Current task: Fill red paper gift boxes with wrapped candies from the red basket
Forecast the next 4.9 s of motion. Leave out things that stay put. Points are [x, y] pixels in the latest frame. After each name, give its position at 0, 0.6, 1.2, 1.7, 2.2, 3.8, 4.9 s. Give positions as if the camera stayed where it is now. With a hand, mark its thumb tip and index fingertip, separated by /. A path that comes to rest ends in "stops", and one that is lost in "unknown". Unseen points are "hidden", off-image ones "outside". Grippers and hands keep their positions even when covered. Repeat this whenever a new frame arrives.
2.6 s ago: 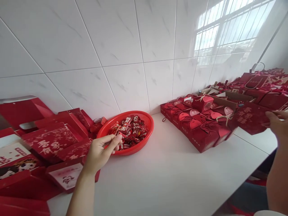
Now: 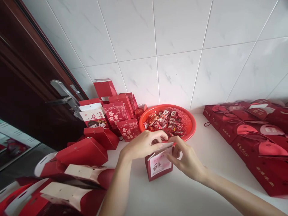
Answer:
left hand: [166, 145]/[167, 141] [167, 153]/[168, 145] [158, 134]/[159, 132] unknown
right hand: [167, 153]/[167, 145] [175, 121]/[175, 121] [175, 140]/[173, 136] [172, 142]/[176, 138] [175, 140]/[173, 139] [173, 122]/[175, 123] [169, 124]/[168, 121]

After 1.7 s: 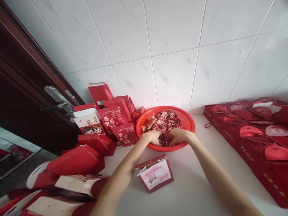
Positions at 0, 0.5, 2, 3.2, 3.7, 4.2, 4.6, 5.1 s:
handful of red wrapped candies: hidden hidden [160, 126] [161, 120] [160, 118] [159, 118] [160, 121] hidden
right hand: [171, 146]/[174, 142] [173, 145]/[171, 144] [172, 125]/[173, 126] [166, 129]/[165, 125] [164, 144]/[161, 135] [164, 146]/[171, 148] [174, 151]/[168, 147] [169, 128]/[169, 131]

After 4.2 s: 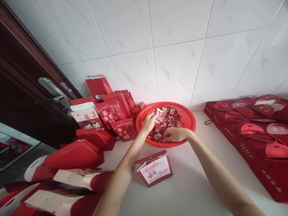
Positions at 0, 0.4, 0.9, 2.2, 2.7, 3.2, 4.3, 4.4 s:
handful of red wrapped candies: [160, 113] [161, 117] hidden [162, 113] [172, 110] [185, 114] stops
left hand: [159, 113]/[160, 119] [160, 120]/[157, 126] unknown
right hand: [164, 142]/[171, 144] [175, 148]/[168, 143] [170, 124]/[169, 127] [165, 112]/[166, 117] [172, 109]/[173, 109] [183, 105]/[187, 108] stops

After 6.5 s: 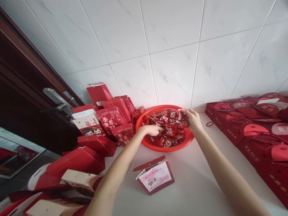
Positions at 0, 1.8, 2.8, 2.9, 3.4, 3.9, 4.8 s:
red gift box with pink wedding couple picture: [155, 176] [155, 176] [155, 176] [155, 176] [162, 171] [160, 168] [164, 171]
handful of red wrapped candies: [183, 118] [183, 117] [182, 137] [186, 139] [190, 154] [187, 155] [164, 149]
orange wrapped candy: hidden hidden [165, 121] [168, 122] [165, 143] [165, 150] hidden
right hand: [180, 109]/[183, 112] [179, 110]/[182, 112] [167, 124]/[174, 130] [169, 125]/[176, 130] [171, 142]/[174, 146] [171, 146]/[179, 154] [153, 137]/[161, 142]

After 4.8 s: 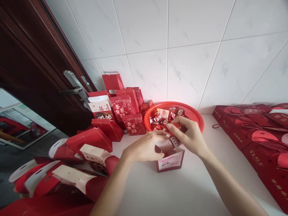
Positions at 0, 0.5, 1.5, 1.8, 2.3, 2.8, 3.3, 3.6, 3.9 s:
handful of red wrapped candies: [175, 137] [175, 131] hidden hidden hidden [184, 134] [179, 131] [174, 126] [175, 125]
red candy packet with round white label: hidden [172, 129] [172, 121] [176, 129] [175, 146] hidden hidden hidden hidden
left hand: [161, 153]/[170, 148] [166, 150]/[176, 142] [165, 132]/[162, 128] [164, 149]/[167, 153] [163, 158]/[171, 146] [168, 155]/[174, 149] [178, 143]/[170, 155] [171, 134]/[168, 147] [173, 134]/[172, 137]
right hand: [166, 125]/[172, 132] [168, 120]/[172, 131] [178, 125]/[182, 125] [183, 130]/[186, 129] [181, 145]/[177, 146] [180, 114]/[178, 127] [184, 111]/[176, 124] [177, 119]/[176, 117] [178, 121]/[179, 119]

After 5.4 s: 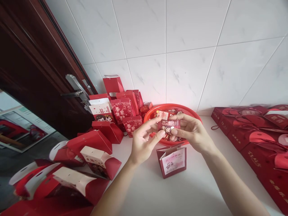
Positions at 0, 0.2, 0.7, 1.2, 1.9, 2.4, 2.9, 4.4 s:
red gift box with pink wedding couple picture: [173, 162] [173, 162] [174, 162] [179, 163] [174, 162] [167, 155] [169, 151] [174, 148]
handful of red wrapped candies: [170, 127] [172, 129] [181, 138] [181, 154] hidden hidden hidden hidden
left hand: [165, 132]/[161, 118] [166, 135]/[162, 116] [166, 150]/[172, 154] [173, 172]/[180, 155] [163, 161]/[178, 151] [161, 143]/[169, 144] [160, 137]/[162, 132] [163, 128]/[163, 128]
right hand: [172, 131]/[170, 121] [176, 131]/[172, 126] [184, 140]/[180, 139] [185, 153]/[180, 154] [184, 147]/[183, 144] [175, 146]/[180, 147] [175, 134]/[182, 139] [176, 129]/[176, 127]

